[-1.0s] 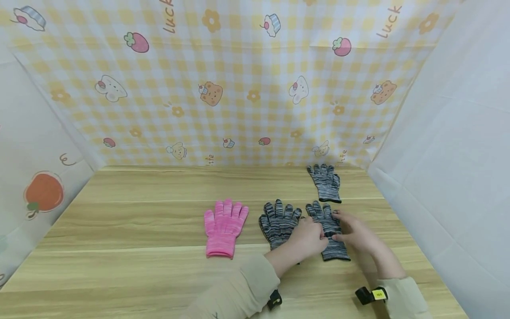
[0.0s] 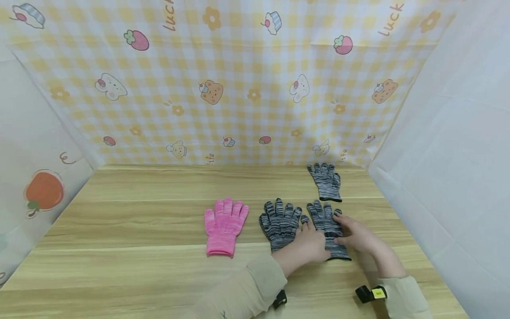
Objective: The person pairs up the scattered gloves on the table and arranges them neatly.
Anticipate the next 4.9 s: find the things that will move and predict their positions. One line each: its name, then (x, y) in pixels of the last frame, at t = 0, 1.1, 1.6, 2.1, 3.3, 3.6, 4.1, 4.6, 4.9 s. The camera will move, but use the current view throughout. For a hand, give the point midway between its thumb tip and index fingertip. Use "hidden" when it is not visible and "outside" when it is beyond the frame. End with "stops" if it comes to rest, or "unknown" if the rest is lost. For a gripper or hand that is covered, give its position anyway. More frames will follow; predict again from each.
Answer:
left hand: (325, 244) (324, 247) (324, 236) (324, 211) (317, 185) (315, 183) (313, 182) stops
right hand: (331, 230) (332, 231) (333, 228) (341, 204) (346, 187) (346, 186) (345, 186) (342, 187) (339, 187)

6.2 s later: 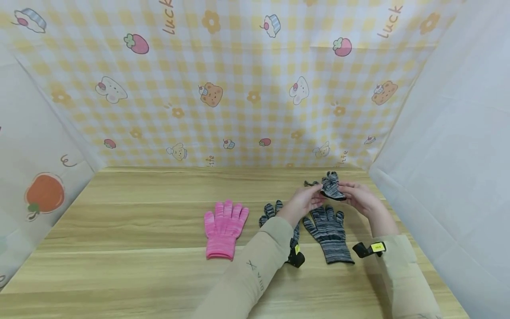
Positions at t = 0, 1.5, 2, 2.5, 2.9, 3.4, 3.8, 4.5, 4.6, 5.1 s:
grey striped knit glove: (331, 186) (334, 194) (331, 195) (329, 198) (328, 198) (328, 199) (330, 202) (330, 204) (329, 205) (317, 204)
left hand: (321, 187) (322, 197) (319, 200) (317, 201) (316, 203) (314, 204) (310, 203) (312, 199) stops
right hand: (336, 184) (344, 195) (342, 197) (338, 198) (339, 198) (341, 196) (340, 196) (336, 199) (334, 200) (324, 208)

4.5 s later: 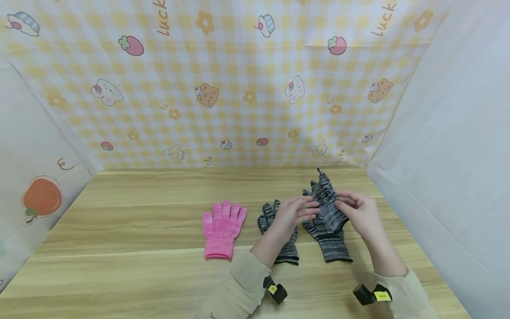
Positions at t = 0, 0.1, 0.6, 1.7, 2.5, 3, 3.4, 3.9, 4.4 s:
grey striped knit glove: (328, 203) (326, 204) (314, 203) (311, 208) (314, 211) (317, 215) (322, 220) (326, 223) (329, 225)
left hand: (309, 197) (309, 197) (308, 196) (302, 196) (306, 198) (311, 201) (314, 204) (312, 208) (314, 211)
right hand: (333, 198) (332, 199) (322, 207) (311, 215) (326, 198) (328, 200) (330, 208) (329, 211) (330, 212)

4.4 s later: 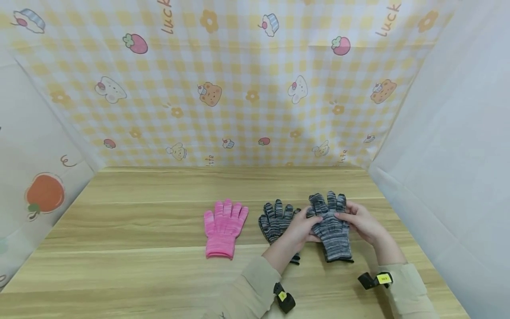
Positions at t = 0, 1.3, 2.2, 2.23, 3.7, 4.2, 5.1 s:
left hand: (315, 212) (314, 217) (307, 218) (307, 218) (314, 243) (303, 217) (307, 222)
right hand: (332, 213) (333, 220) (333, 219) (333, 219) (340, 235) (343, 231) (318, 258)

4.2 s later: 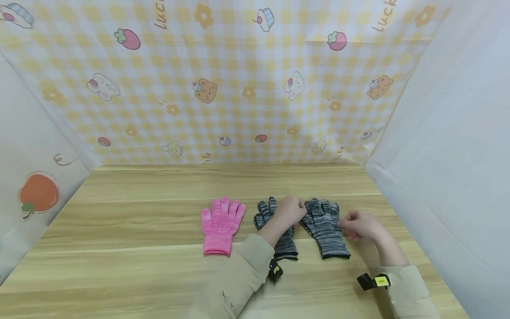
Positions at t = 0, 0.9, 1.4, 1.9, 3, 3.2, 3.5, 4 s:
left hand: (300, 214) (304, 219) (298, 215) (299, 216) (307, 207) (308, 209) (305, 210) (301, 205)
right hand: (340, 228) (315, 255) (318, 260) (322, 264) (327, 222) (326, 223) (325, 226) (324, 227)

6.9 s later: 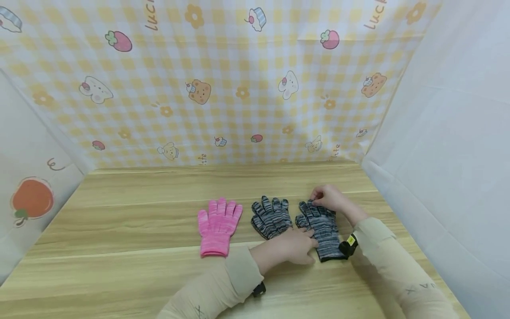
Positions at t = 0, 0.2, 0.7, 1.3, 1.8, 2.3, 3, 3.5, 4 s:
right hand: (310, 203) (310, 201) (305, 200) (310, 199) (297, 206) (301, 203) (317, 197) (318, 202) (318, 204)

